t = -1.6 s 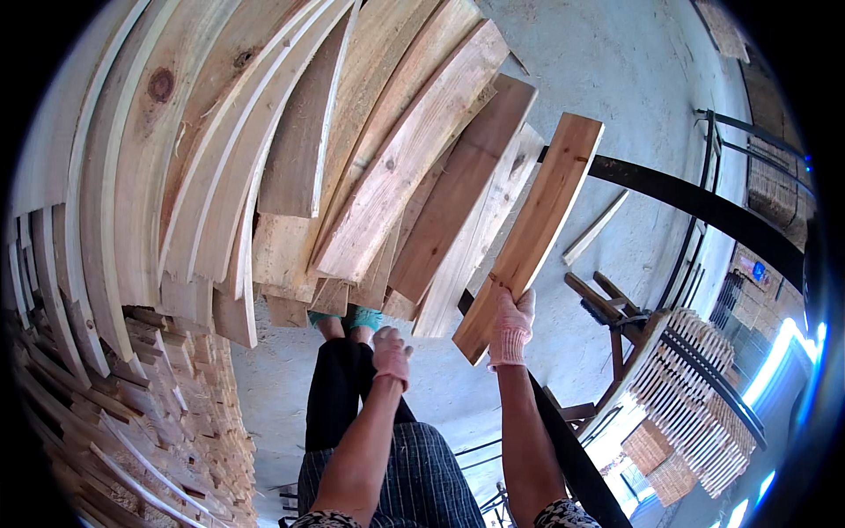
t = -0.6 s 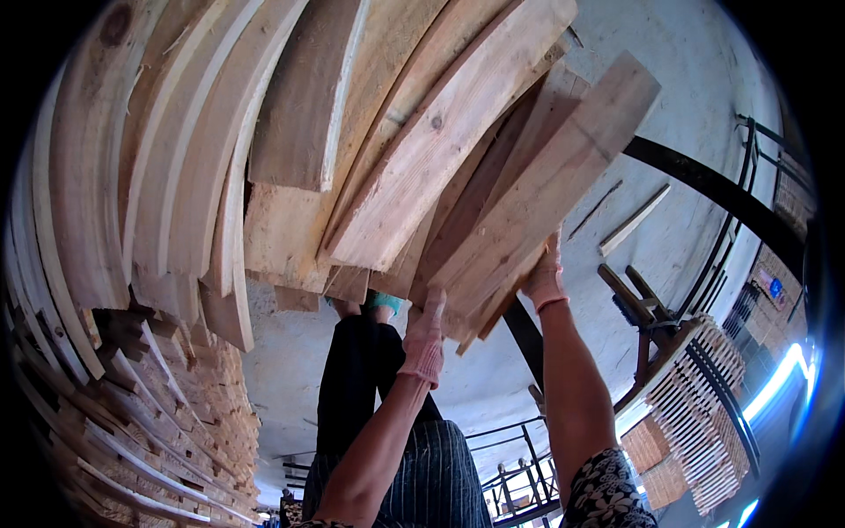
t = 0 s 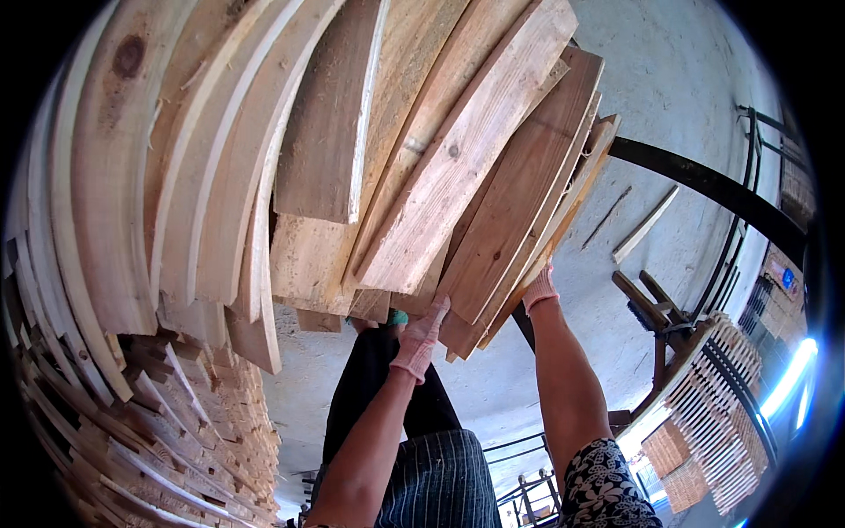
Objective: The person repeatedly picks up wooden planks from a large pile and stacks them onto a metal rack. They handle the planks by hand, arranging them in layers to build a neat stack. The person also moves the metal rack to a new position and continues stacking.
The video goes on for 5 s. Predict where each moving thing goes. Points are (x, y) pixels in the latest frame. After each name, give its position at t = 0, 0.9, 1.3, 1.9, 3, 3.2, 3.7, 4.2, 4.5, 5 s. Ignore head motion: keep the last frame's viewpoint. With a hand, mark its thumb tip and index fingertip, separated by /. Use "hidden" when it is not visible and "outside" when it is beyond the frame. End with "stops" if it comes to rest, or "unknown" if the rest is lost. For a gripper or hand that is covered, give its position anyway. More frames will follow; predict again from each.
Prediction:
bundle of wooden planks: (526, 211) (543, 265) (457, 463) hidden outside outside stops
left hand: (446, 294)/(428, 296) (523, 328)/(479, 288) outside/(399, 485) unknown
right hand: (548, 242)/(521, 236) (570, 282)/(524, 266) (500, 433)/(442, 420) unknown

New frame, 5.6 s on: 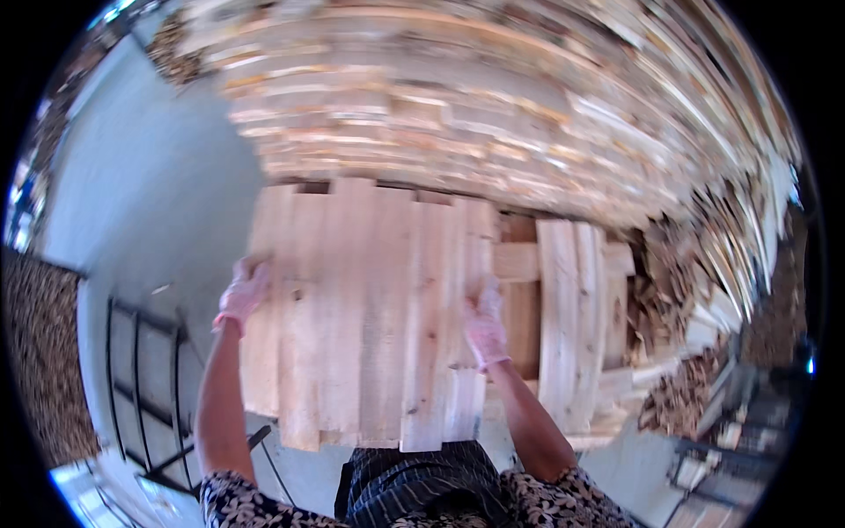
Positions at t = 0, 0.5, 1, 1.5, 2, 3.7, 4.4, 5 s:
pair of narrow wooden planks: hidden hidden (551, 322) (539, 331) (358, 337) (362, 426) (337, 388) (352, 421)
pale wooden plank: hidden hidden (586, 313) (581, 318) (587, 328) (337, 215) (355, 229) (355, 229)
left hand: (267, 268)/(256, 263) (379, 286)/(376, 257) (571, 313)/(536, 293) (544, 338)/(539, 316) (375, 354)/(329, 320) (363, 421)/(362, 418) (358, 432)/(349, 425) (299, 436)/(314, 392)
right hand: (459, 303)/(485, 278) (538, 302)/(553, 287) (556, 337)/(567, 326) (565, 349)/(586, 324) (569, 340)/(597, 317) (397, 232)/(372, 189) (401, 405)/(365, 391) (358, 442)/(337, 430)

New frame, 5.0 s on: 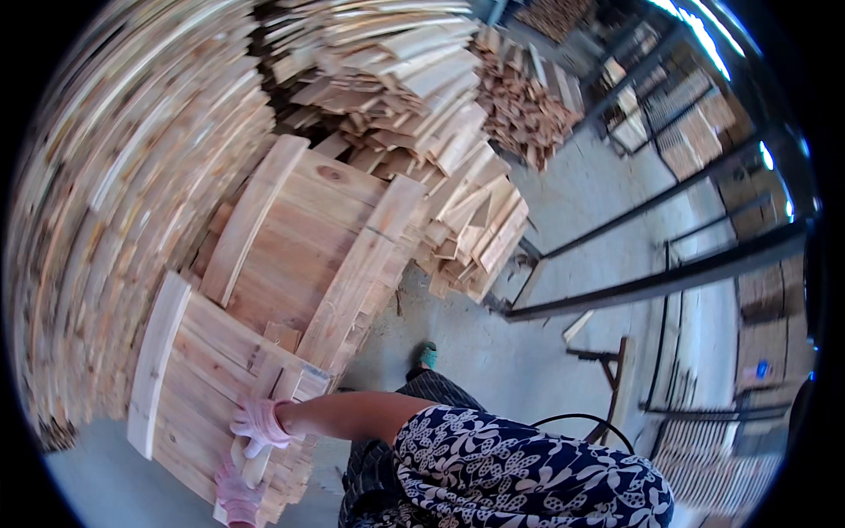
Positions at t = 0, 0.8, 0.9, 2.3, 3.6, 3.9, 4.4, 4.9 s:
metal rack loaded with planks: (429, 132) (429, 132) (429, 132) (429, 132) (429, 132) (418, 136) (443, 146) (473, 156)
left hand: (266, 486)/(224, 449) (472, 369)/(475, 337) (480, 363)/(484, 333) (606, 275)/(607, 286) (554, 283)/(539, 268) (557, 296)/(544, 280) (554, 335)/(548, 316) (587, 340)/(578, 330)
right hand: (275, 443)/(252, 454) (515, 369)/(514, 356) (517, 378)/(517, 366) (624, 348)/(622, 344) (635, 387)/(631, 386) (643, 363)/(638, 360) (645, 263)/(636, 249) (660, 212)/(650, 198)

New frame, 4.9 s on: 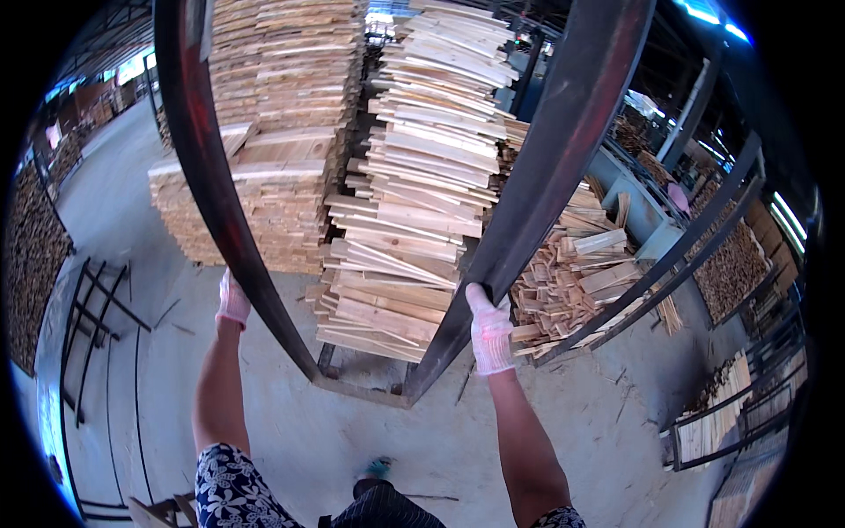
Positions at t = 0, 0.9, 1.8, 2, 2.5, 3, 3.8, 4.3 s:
metal rack loaded with planks: (416, 218) (417, 209) (427, 224) (418, 188) (423, 190) (416, 197) (421, 190) (409, 233)
left hand: (234, 258)/(246, 255) (252, 293)/(267, 297) (274, 282)/(285, 278) (298, 279)/(313, 283) (307, 337)/(325, 310) (272, 371)/(315, 333) (269, 440)/(306, 377) (237, 467)/(278, 431)
right hand: (468, 281)/(479, 269) (501, 307)/(497, 305) (575, 285)/(567, 282) (590, 256)/(586, 248) (622, 286)/(619, 279) (355, 244)/(298, 275) (317, 320)/(283, 351) (237, 304)/(207, 336)

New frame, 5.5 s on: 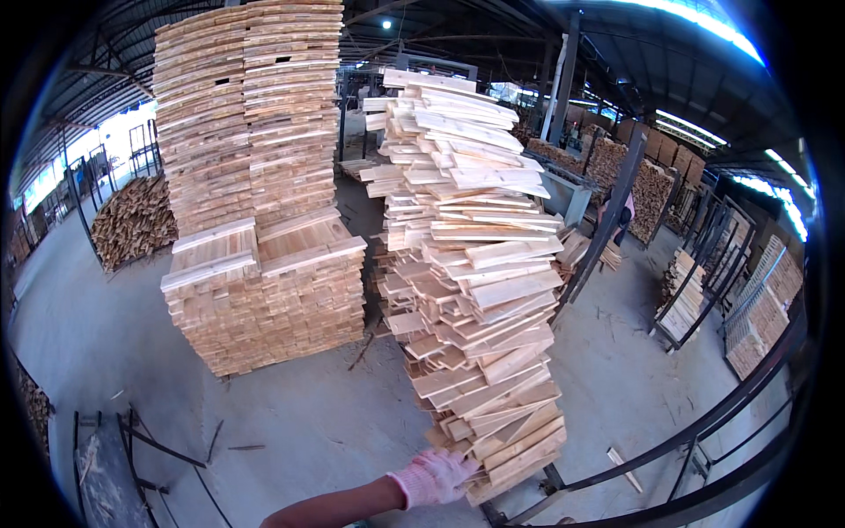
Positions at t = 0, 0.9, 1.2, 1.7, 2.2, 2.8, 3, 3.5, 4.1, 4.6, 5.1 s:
metal rack loaded with planks: (475, 290) (487, 219) stops
long flat wooden board: (314, 256) (314, 256) (314, 256) (314, 256) (314, 256) (314, 256) (314, 256) (328, 273) (347, 268) (333, 302) (353, 300)
left hand: (462, 490)/(465, 468) (464, 500)/(485, 486) outside outside (363, 494)/(364, 487) (344, 379)/(344, 378) (341, 336)/(344, 341) (342, 315)/(342, 314) (374, 253)/(375, 250) (366, 264)/(363, 266) (389, 166)/(392, 160)
right hand: (555, 518)/(553, 512) outside outside outside (406, 501)/(409, 501) (376, 346)/(374, 345) (387, 297)/(390, 299) (378, 304)/(381, 300) (375, 288)/(376, 296) (365, 319)/(370, 316) (382, 237)/(383, 225)

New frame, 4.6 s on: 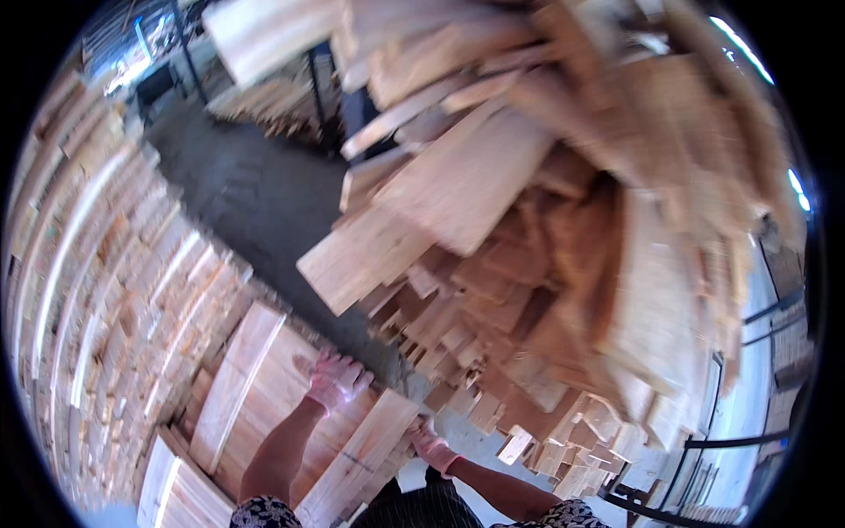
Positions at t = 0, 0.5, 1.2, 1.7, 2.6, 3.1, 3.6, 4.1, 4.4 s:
long flat wooden board: (359, 459) (372, 419) stops
wide wooden plank: hidden hidden hidden hidden (250, 479) (239, 486) (231, 526) hidden hidden
left hand: (365, 381)/(357, 377) (437, 436)/(459, 430) unknown
right hand: (408, 432)/(407, 419) outside/(485, 513) (679, 93)/(656, 58) unknown

